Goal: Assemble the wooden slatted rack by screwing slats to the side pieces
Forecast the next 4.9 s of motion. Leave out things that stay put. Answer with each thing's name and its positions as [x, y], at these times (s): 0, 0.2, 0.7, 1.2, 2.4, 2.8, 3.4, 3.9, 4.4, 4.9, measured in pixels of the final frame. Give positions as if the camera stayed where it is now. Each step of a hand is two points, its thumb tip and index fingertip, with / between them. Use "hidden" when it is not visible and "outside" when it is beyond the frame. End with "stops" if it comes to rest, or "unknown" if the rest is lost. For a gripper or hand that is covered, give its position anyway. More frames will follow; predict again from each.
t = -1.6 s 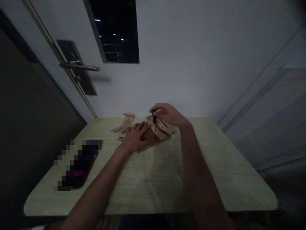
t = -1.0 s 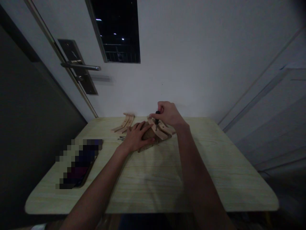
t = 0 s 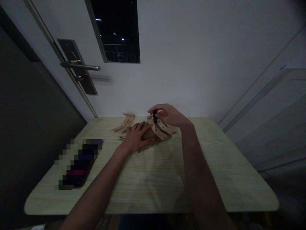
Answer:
curved wooden side-piece frame: [163, 130] [162, 130] [163, 130] [162, 130] [160, 133] [160, 131] [160, 133] [160, 135] stops
left hand: [154, 140]/[152, 125] [154, 140]/[152, 125] [154, 140]/[152, 125] [154, 140]/[152, 125] [149, 144]/[147, 123] [154, 136]/[151, 124] [154, 141]/[152, 126] stops
right hand: [157, 116]/[148, 114] [156, 118]/[148, 117] [149, 119]/[157, 116] [153, 117]/[151, 116] [148, 124]/[150, 123] [155, 120]/[149, 112] [152, 125]/[148, 118] [154, 127]/[150, 115] [153, 126]/[149, 114] [153, 127]/[147, 118]

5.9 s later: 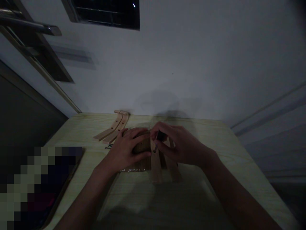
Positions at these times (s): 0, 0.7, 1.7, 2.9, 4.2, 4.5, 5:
right hand: [156, 144]/[153, 140] [154, 149]/[152, 142] [152, 144]/[149, 141] [163, 142]/[151, 127] [162, 145]/[160, 121] [163, 152]/[159, 122] [159, 155]/[160, 127]

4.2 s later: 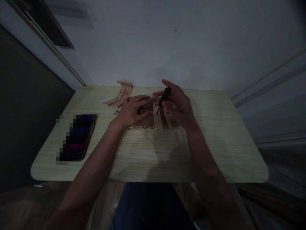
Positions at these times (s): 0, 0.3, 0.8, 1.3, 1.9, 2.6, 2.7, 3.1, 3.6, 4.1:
black-handled screwdriver: [164, 98] [162, 99] [162, 100] [161, 101] [161, 106] [161, 105] [164, 103] [162, 99] [162, 100] [165, 104]
right hand: [162, 102]/[160, 82] [162, 106]/[159, 83] [158, 109]/[160, 88] [158, 111]/[153, 107] [154, 116]/[155, 109] [157, 115]/[158, 110] [155, 114]/[161, 108] [160, 107]/[156, 105] [157, 110]/[158, 106] [156, 113]/[160, 109]

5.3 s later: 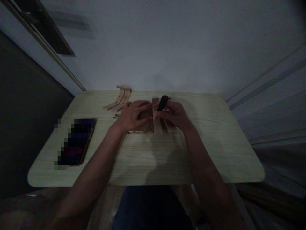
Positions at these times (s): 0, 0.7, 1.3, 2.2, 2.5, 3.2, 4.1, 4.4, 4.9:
right hand: [156, 113]/[154, 109] [155, 116]/[159, 109] [156, 114]/[154, 104] [158, 110]/[152, 99] [154, 117]/[156, 96] [157, 112]/[158, 94] [161, 108]/[152, 106] [156, 111]/[154, 106] [154, 116]/[156, 105]

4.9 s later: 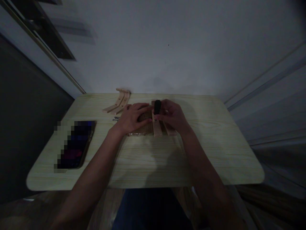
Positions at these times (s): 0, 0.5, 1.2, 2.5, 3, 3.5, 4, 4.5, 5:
right hand: [153, 118]/[155, 107] [155, 112]/[153, 110] [154, 115]/[155, 113] [154, 116]/[151, 112] [154, 118]/[153, 114] [155, 114]/[154, 106] [157, 113]/[154, 113] [155, 115]/[152, 111] [156, 114]/[153, 115]

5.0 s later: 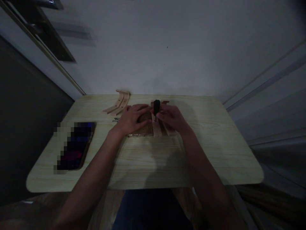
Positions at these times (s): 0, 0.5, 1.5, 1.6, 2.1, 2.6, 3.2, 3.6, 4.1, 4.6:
black-handled screwdriver: [156, 108] [159, 109] [160, 109] [160, 110] [162, 105] [159, 107] [156, 106] [158, 110] [157, 109] [154, 107]

